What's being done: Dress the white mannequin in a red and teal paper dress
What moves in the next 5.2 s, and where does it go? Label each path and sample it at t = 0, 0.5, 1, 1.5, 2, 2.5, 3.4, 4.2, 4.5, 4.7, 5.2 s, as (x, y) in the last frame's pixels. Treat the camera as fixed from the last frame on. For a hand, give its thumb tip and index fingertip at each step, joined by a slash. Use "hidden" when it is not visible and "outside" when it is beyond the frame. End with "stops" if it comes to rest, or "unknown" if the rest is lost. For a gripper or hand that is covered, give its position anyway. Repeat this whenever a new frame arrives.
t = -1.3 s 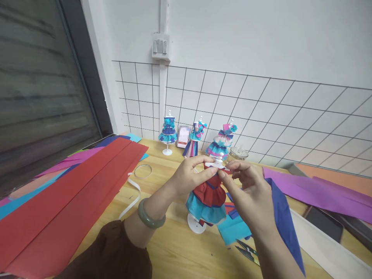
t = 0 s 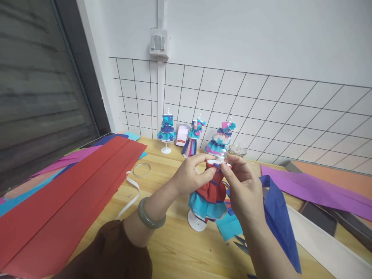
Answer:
white mannequin in red and teal paper dress: (209, 192) (209, 193) (210, 192) (209, 191) (210, 191) (210, 191) (198, 186) (185, 168) (181, 166) (180, 165) (176, 157)
left hand: (215, 170)/(222, 162) (215, 170)/(222, 161) (215, 169)/(223, 161) (214, 168)/(217, 162) (214, 164)/(219, 159) (210, 160)/(216, 156) (200, 152)/(204, 151) (182, 137)/(180, 136) (176, 135)/(174, 134) (172, 134)/(171, 133) (158, 128)/(158, 121)
right hand: (222, 165)/(225, 158) (224, 165)/(226, 157) (221, 166)/(226, 157) (221, 167)/(224, 156) (221, 167)/(225, 155) (229, 163)/(220, 156) (231, 162)/(218, 156) (204, 185)/(200, 180) (190, 188)/(192, 190) (188, 185)/(190, 183) (180, 181)/(182, 178)

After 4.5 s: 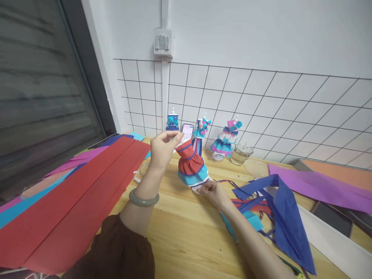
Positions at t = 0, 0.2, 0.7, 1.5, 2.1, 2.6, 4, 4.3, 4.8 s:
white mannequin in red and teal paper dress: (191, 165) (188, 164) (183, 156) (186, 156) stops
long dark blue paper strip: (250, 205) (250, 205) (250, 205) (250, 205) (250, 205) (250, 197) (232, 212) stops
left hand: (184, 134)/(182, 133) (180, 133)/(178, 132) (167, 127)/(165, 120) (155, 122)/(162, 122) (182, 127)/(185, 128) (248, 189)/(253, 181) (231, 225)/(226, 221) (231, 221)/(224, 218) (203, 212)/(195, 218)
right hand: (197, 187)/(199, 189) (195, 184)/(196, 182) (187, 180)/(189, 177) (181, 175)/(182, 171) (261, 197)/(261, 192) (281, 210)/(280, 214) (268, 209)/(261, 209) (270, 208)/(264, 210) (265, 213)/(261, 217)

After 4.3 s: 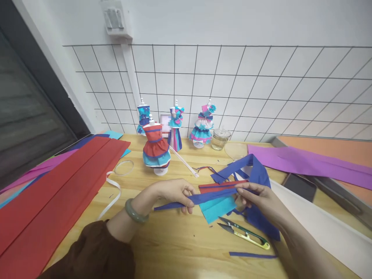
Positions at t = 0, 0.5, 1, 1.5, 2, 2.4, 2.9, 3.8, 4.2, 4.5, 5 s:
long dark blue paper strip: (201, 198) (197, 199) (192, 190) (188, 191) (187, 204) (188, 196) (187, 200) (144, 202) stops
teal paper piece with white edge: (217, 208) (217, 208) (217, 208) (217, 208) (217, 208) (217, 208) (217, 208) (210, 212) (213, 231) (202, 239) (194, 242)
left hand: (198, 209)/(194, 206) (170, 205)/(164, 212) (163, 184)/(166, 184) (158, 180)/(161, 184) (163, 187)/(165, 196) (163, 185)/(163, 195) (165, 191)/(156, 203) (160, 183)/(161, 185) (191, 216)/(195, 205) (200, 229)/(200, 224) (198, 218)/(194, 226)
right hand: (238, 189)/(235, 192) (234, 194)/(232, 198) (234, 196)/(231, 198) (238, 199)/(237, 197) (236, 212)/(233, 209) (235, 201)/(232, 197) (234, 198)/(231, 196) (222, 201)/(220, 199) (220, 209)/(220, 208) (211, 213)/(209, 209) (199, 211)/(199, 216)

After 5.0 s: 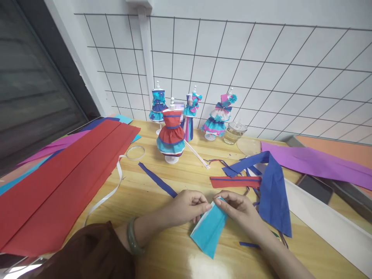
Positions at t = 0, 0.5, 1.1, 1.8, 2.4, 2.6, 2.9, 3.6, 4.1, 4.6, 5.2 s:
teal paper piece with white edge: (209, 229) (214, 215) (213, 211) (212, 209) (209, 212) (209, 213) (210, 215) (208, 215) (211, 212) (211, 201) (207, 205)
left hand: (214, 207)/(208, 214) (199, 189)/(200, 181) (199, 185)/(196, 198) (183, 176)/(183, 181) (208, 204)/(209, 187) (207, 205)/(208, 185) (207, 206)/(209, 185) (209, 207)/(207, 185) (207, 205)/(205, 183) (199, 188)/(195, 173) (199, 188)/(197, 176)
right hand: (215, 200)/(214, 206) (224, 193)/(221, 196) (223, 193)/(221, 195) (225, 190)/(221, 193) (220, 194)/(215, 192) (216, 199)/(213, 192) (219, 196)/(217, 197) (215, 197)/(215, 180) (222, 189)/(218, 177) (226, 187)/(222, 177) (216, 197)/(214, 186)

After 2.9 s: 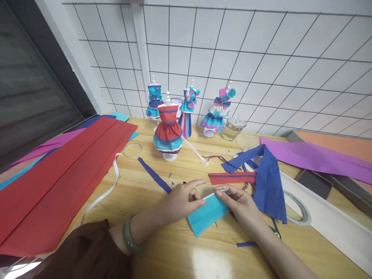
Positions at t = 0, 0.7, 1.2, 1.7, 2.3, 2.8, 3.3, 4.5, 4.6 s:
teal paper piece with white edge: (208, 212) (206, 212) (209, 209) (208, 198) (205, 202) (205, 214) stops
left hand: (205, 203)/(207, 182) (207, 204)/(205, 181) (204, 202)/(203, 180) (196, 186)/(193, 170) (196, 185)/(195, 173) (200, 187)/(199, 174) (201, 194)/(201, 175) (202, 190)/(200, 176) (201, 190)/(200, 175)
right hand: (217, 193)/(215, 194) (213, 194)/(213, 176) (220, 186)/(216, 174) (224, 184)/(220, 174) (214, 194)/(213, 183) (207, 203)/(205, 193) (208, 200)/(204, 197) (206, 199)/(206, 202) (207, 197)/(210, 206)

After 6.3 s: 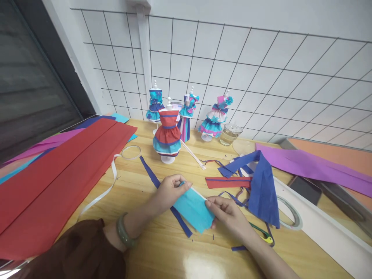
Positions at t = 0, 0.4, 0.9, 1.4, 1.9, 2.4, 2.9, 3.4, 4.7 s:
teal paper piece with white edge: (194, 208) (199, 206) (191, 219) (191, 192) (186, 192) (187, 199) (188, 210) (188, 212) (189, 215)
yellow and green thread snips: (262, 234) (262, 234) (262, 234) (240, 220) (233, 215) (226, 214) (221, 214) (216, 214) (212, 210)
left hand: (193, 183)/(186, 189) (192, 185)/(189, 188) (199, 205)/(198, 212) (190, 181)/(191, 186) (191, 183)/(189, 181) (196, 198)/(194, 190) (198, 206)/(199, 202) (198, 208)/(198, 206) (201, 210)/(199, 206)
right hand: (204, 202)/(204, 213) (213, 195)/(211, 203) (208, 205)/(205, 216) (243, 225)/(243, 222) (225, 210)/(232, 216) (215, 200)/(209, 200) (215, 200)/(219, 220) (210, 204)/(215, 219) (208, 202)/(215, 218)

